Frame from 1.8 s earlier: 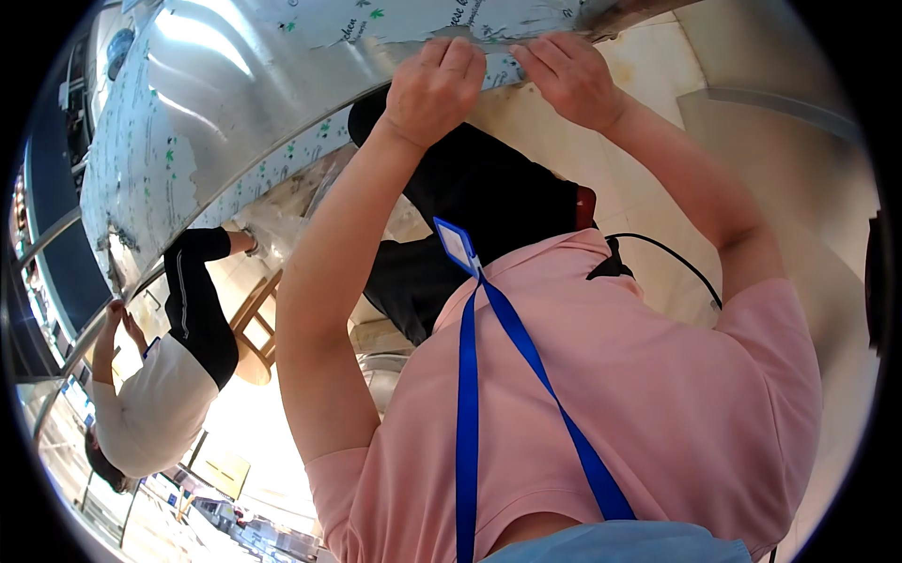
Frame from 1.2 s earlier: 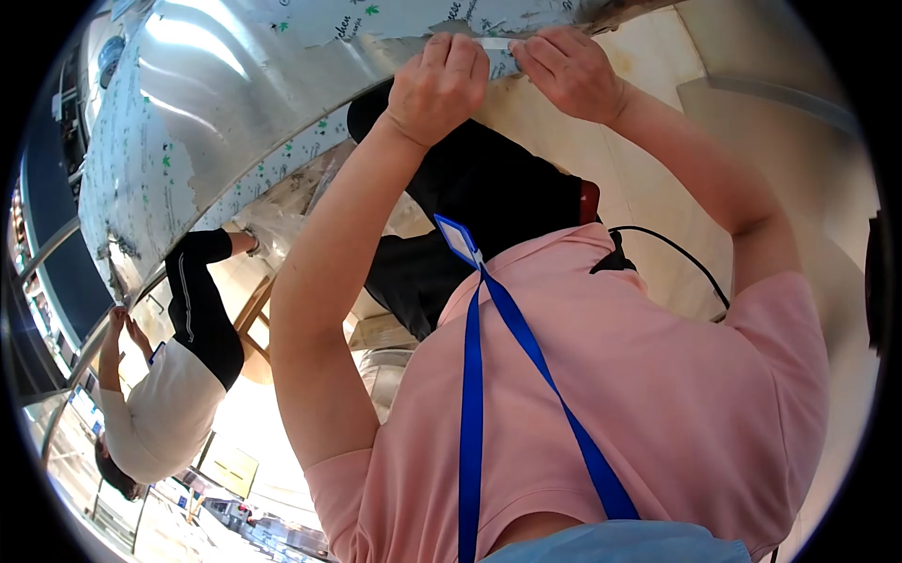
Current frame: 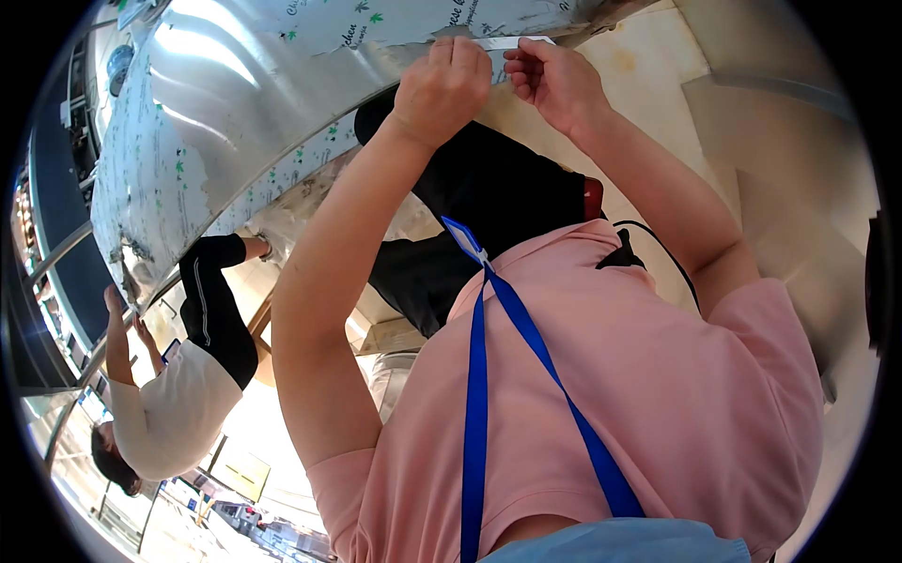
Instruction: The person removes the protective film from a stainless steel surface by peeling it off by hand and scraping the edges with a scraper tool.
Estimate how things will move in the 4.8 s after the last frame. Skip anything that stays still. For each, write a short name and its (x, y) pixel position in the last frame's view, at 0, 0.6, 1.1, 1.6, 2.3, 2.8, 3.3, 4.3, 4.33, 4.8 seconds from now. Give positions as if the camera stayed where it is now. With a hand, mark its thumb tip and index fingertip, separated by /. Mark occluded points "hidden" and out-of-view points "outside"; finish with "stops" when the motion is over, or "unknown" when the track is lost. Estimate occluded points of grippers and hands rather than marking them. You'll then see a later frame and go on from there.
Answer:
left hand: (464, 65)/(468, 48) (468, 65)/(466, 53) (466, 63)/(466, 51) (458, 67)/(457, 59) (457, 62)/(454, 56) (455, 59)/(456, 47) (457, 57)/(452, 55) (441, 34)/(436, 42) (453, 38)/(451, 49) (490, 35)/(502, 51)
right hand: (522, 40)/(507, 55) (523, 36)/(511, 51) (517, 31)/(508, 49) (515, 42)/(499, 55) (510, 36)/(495, 48) (508, 32)/(498, 45) (501, 34)/(495, 45) (519, 40)/(501, 54) (519, 41)/(501, 54) (534, 37)/(512, 51)

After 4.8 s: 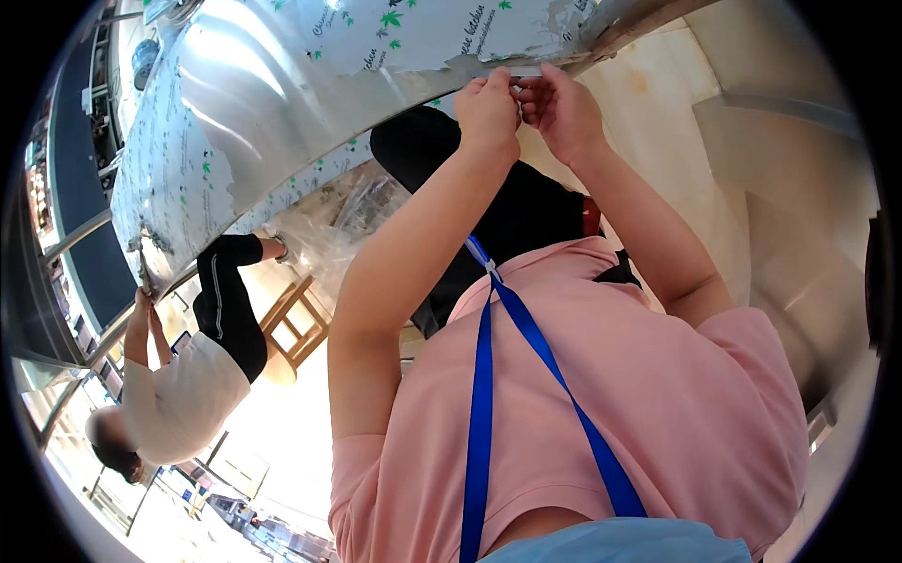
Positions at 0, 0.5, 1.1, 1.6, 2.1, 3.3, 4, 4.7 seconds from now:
flat metal scraper blade: (521, 72) (524, 68) (524, 63) (523, 60) (530, 62) (519, 16) (496, 17) (505, 38)
left hand: (500, 66)/(511, 81) (503, 62)/(523, 77) (507, 58)/(528, 71) (506, 58)/(522, 68) (509, 61)/(524, 74) (496, 60)/(487, 48) (470, 35)/(470, 29) (483, 57)/(481, 50)
right hand: (541, 68)/(520, 81) (544, 63)/(525, 75) (546, 57)/(533, 67) (540, 55)/(532, 65) (541, 55)/(533, 71) (531, 33)/(534, 35) (518, 54)/(524, 49) (528, 43)/(532, 40)

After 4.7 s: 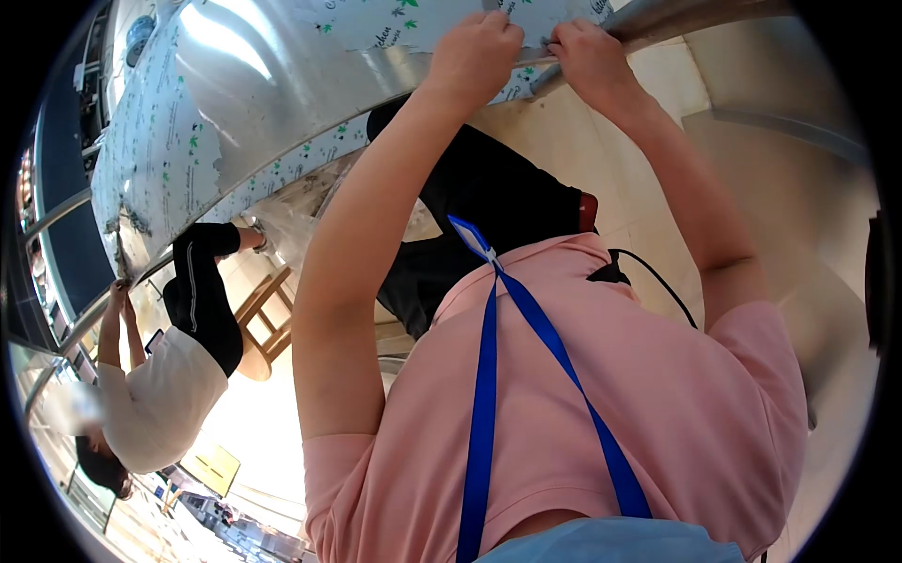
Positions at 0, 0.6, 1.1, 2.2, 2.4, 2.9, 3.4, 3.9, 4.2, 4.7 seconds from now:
flat metal scraper blade: (533, 34) outside outside outside outside (448, 61) (454, 64) stops
left hand: (510, 48)/(508, 41) (492, 39)/(491, 35) (457, 1)/outside (251, 77)/(247, 69) (244, 75)/(249, 74) (252, 85)/(250, 83) (337, 56)/(332, 54) (422, 78)/(429, 63) (422, 74)/(424, 63) (424, 78)/(434, 56)
right hand: (554, 41)/(558, 39) outside/(526, 1) (459, 3)/outside outside outside (483, 75)/(469, 62) (488, 75)/(478, 66) (487, 68)/(484, 62) (484, 66)/(481, 62) (485, 77)/(480, 68)

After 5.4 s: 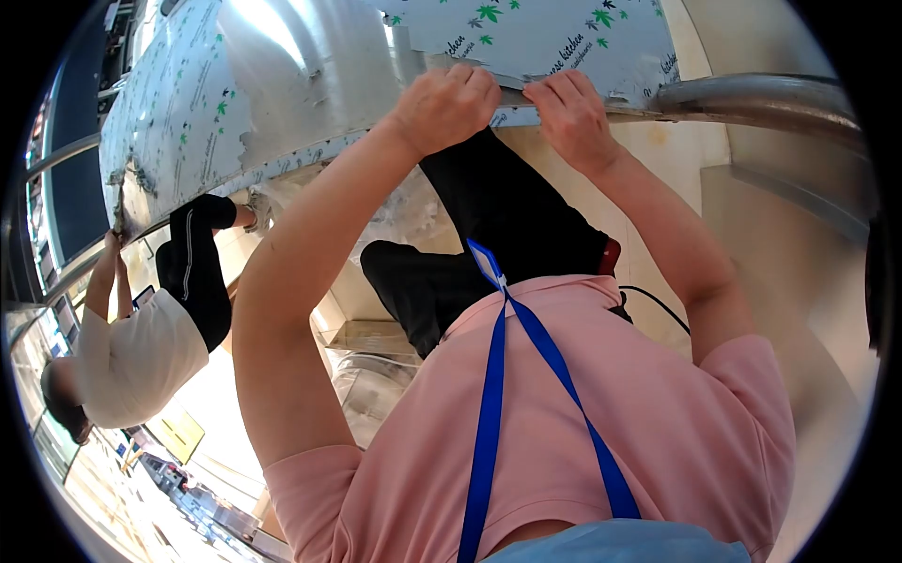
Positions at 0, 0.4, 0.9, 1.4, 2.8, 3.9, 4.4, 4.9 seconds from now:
flat metal scraper blade: (510, 82) (512, 81) (509, 79) (507, 73) (520, 85) (502, 85) (490, 88) (468, 27)
left hand: (477, 95)/(480, 88) (476, 92)/(482, 82) (475, 88)/(480, 77) (474, 81)/(475, 71) (485, 98)/(492, 89) (400, 13)/(391, 13) (312, 33)/(305, 22) (404, 10)/(411, 12)
right hand: (538, 100)/(531, 90) (539, 102)/(530, 88) (535, 101)/(527, 87) (532, 93)/(524, 82) (545, 101)/(543, 98) (548, 102)/(537, 87) (534, 112)/(524, 100) (509, 48)/(505, 49)

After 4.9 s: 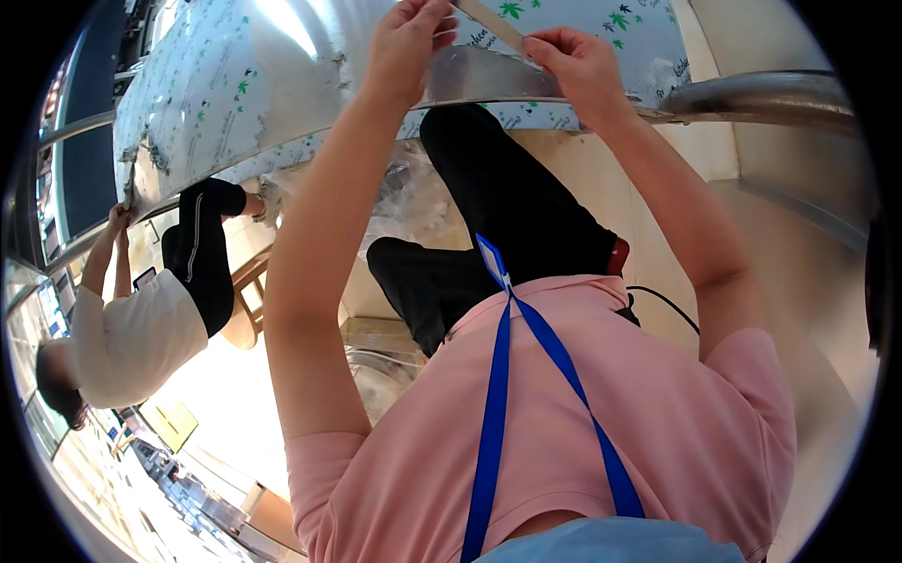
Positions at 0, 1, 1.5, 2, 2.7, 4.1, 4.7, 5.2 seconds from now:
flat metal scraper blade: (492, 23) (477, 57) (489, 61) (463, 54) (459, 48) (505, 91) (532, 71) (531, 71)
left hand: (432, 2)/(438, 5) (427, 44)/(435, 34) (428, 46)/(432, 45) (423, 63)/(436, 51) (425, 54)/(425, 54) (472, 91)/(477, 79) (494, 81)/(498, 76) (488, 80)/(499, 69)
right hand: (529, 44)/(525, 45) (509, 88)/(510, 80) (521, 93)/(522, 87) (490, 82)/(493, 75) (485, 70)/(483, 63) (539, 105)/(540, 100) (563, 93)/(559, 86) (559, 93)/(555, 82)

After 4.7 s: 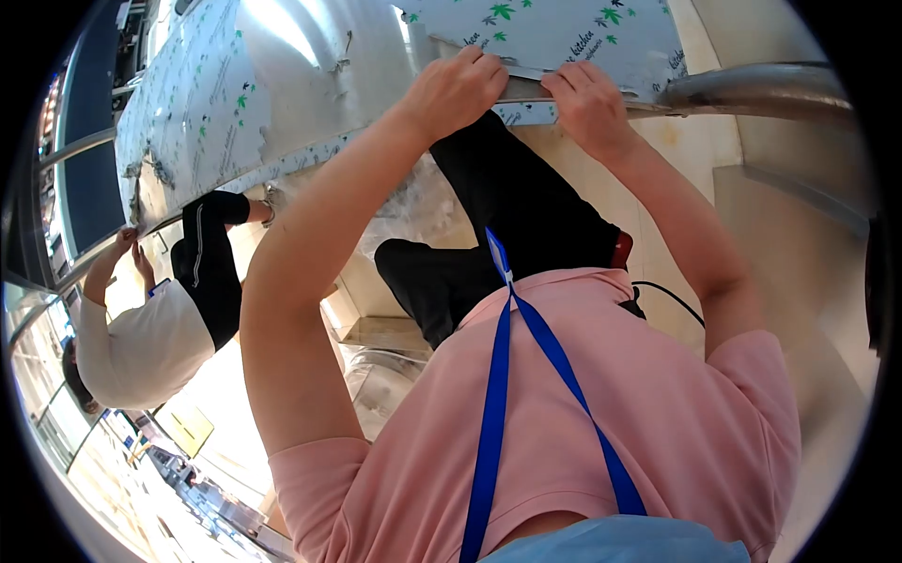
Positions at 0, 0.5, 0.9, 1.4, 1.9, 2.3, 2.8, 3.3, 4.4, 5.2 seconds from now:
flat metal scraper blade: (524, 72) (523, 72) (518, 70) (520, 69) (516, 68) (496, 68) (482, 66) (490, 59) (448, 40) (439, 32)
left hand: (487, 84)/(491, 79) (481, 83)/(491, 71) (478, 80)/(486, 69) (484, 75)/(489, 68) (473, 78)/(484, 65) (458, 74)/(467, 63) (447, 46)/(455, 34) (461, 52)/(460, 47) (421, 34)/(426, 27) (423, 36)/(433, 28)

